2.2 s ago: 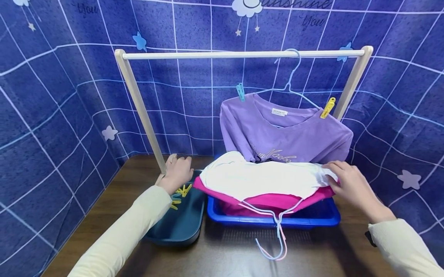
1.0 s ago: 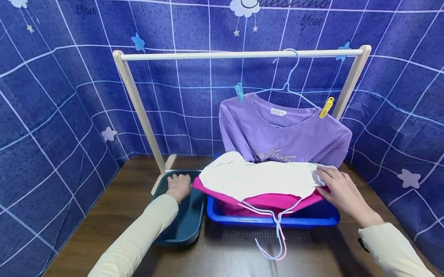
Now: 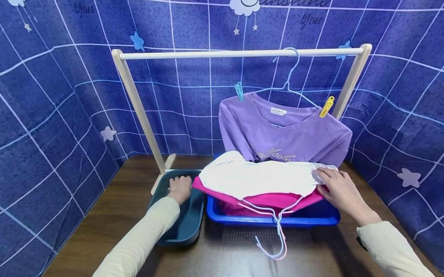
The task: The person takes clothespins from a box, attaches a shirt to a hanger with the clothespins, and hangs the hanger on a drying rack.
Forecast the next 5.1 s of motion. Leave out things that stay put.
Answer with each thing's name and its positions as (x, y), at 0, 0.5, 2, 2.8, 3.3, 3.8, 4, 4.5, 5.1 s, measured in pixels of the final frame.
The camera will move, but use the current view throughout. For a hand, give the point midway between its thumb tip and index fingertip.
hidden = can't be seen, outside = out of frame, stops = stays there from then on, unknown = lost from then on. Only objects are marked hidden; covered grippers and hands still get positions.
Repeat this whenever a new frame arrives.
yellow clothespin: hidden hidden (185, 167) (191, 155) (203, 158) (211, 161) (215, 164) (220, 160) (223, 158)
left hand: (184, 185) (183, 187) (181, 168) (187, 156) (198, 160) (205, 164) (209, 166) (212, 164) (215, 160)
right hand: (311, 180) (312, 180) (313, 173) (313, 170) (312, 165) stops

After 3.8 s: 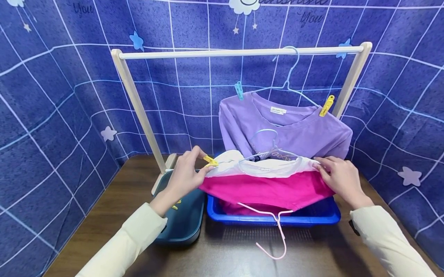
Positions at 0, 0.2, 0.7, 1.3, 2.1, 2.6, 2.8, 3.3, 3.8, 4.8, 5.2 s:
yellow clothespin: (211, 161) (215, 163) (220, 160) (223, 157) stops
left hand: (205, 163) (208, 166) (212, 163) (215, 160) (216, 161) (217, 159) (217, 159) (205, 159) (191, 172) (177, 200) (174, 199)
right hand: (311, 164) (310, 163) (310, 163) (311, 164) (312, 165) (319, 164) stops

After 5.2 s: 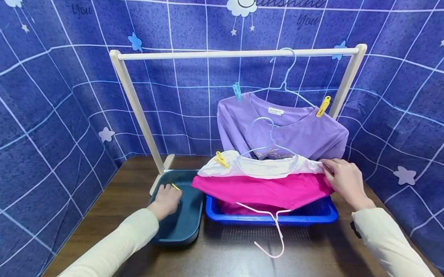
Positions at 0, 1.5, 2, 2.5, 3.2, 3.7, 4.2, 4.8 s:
white T-shirt on light blue hanger: (262, 169) (262, 169) (262, 169) (262, 169) (262, 169) (263, 169) (263, 169) (271, 168)
yellow clothespin: hidden hidden hidden (188, 167) (198, 144) (217, 142) (238, 151) (263, 163)
left hand: (173, 200) (176, 198) (178, 186) (186, 168) (196, 147) (213, 144) (234, 154) (260, 165)

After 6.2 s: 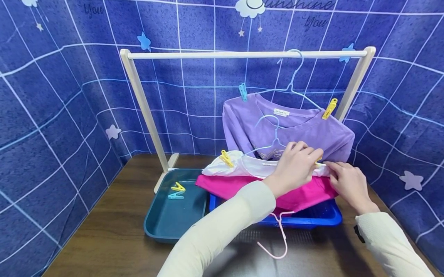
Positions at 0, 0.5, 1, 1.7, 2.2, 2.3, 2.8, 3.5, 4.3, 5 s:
left hand: (311, 160) (316, 160) (313, 162) (309, 160) (309, 159) (306, 161) (285, 171) (248, 158) (216, 151) (213, 164)

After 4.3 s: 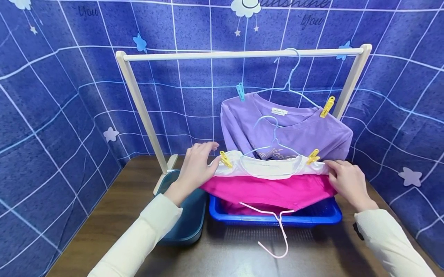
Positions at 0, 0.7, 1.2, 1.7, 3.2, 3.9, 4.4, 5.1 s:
white T-shirt on light blue hanger: (267, 169) (268, 169) (268, 170) (267, 167) (268, 150) (269, 143) (269, 139) (266, 135)
yellow clothespin: (225, 159) (225, 160) (226, 160) (223, 157) (222, 121) (222, 109) (221, 100) (219, 93)
yellow clothespin: (313, 156) (313, 157) (313, 158) (313, 155) (315, 126) (314, 115) (315, 109) (313, 102)
left hand: (214, 152) (212, 165) (210, 167) (208, 164) (207, 126) (206, 114) (205, 106) (202, 98)
right hand: (323, 166) (323, 166) (325, 167) (326, 164) (328, 139) (329, 131) (328, 126) (327, 121)

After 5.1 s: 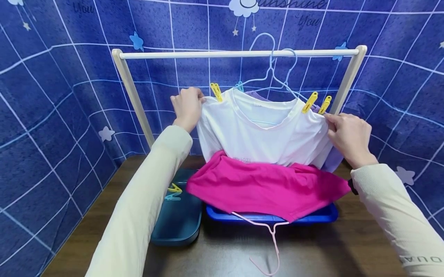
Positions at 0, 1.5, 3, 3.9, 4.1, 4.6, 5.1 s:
yellow clothespin: (216, 92) (219, 102) stops
yellow clothespin: (310, 102) (305, 113) stops
left hand: (200, 97) (197, 109) (175, 174) (173, 191) (172, 192) (173, 194) (176, 198)
right hand: (324, 121) (324, 132) (325, 188) (325, 196) (323, 196) (319, 195) (318, 195)

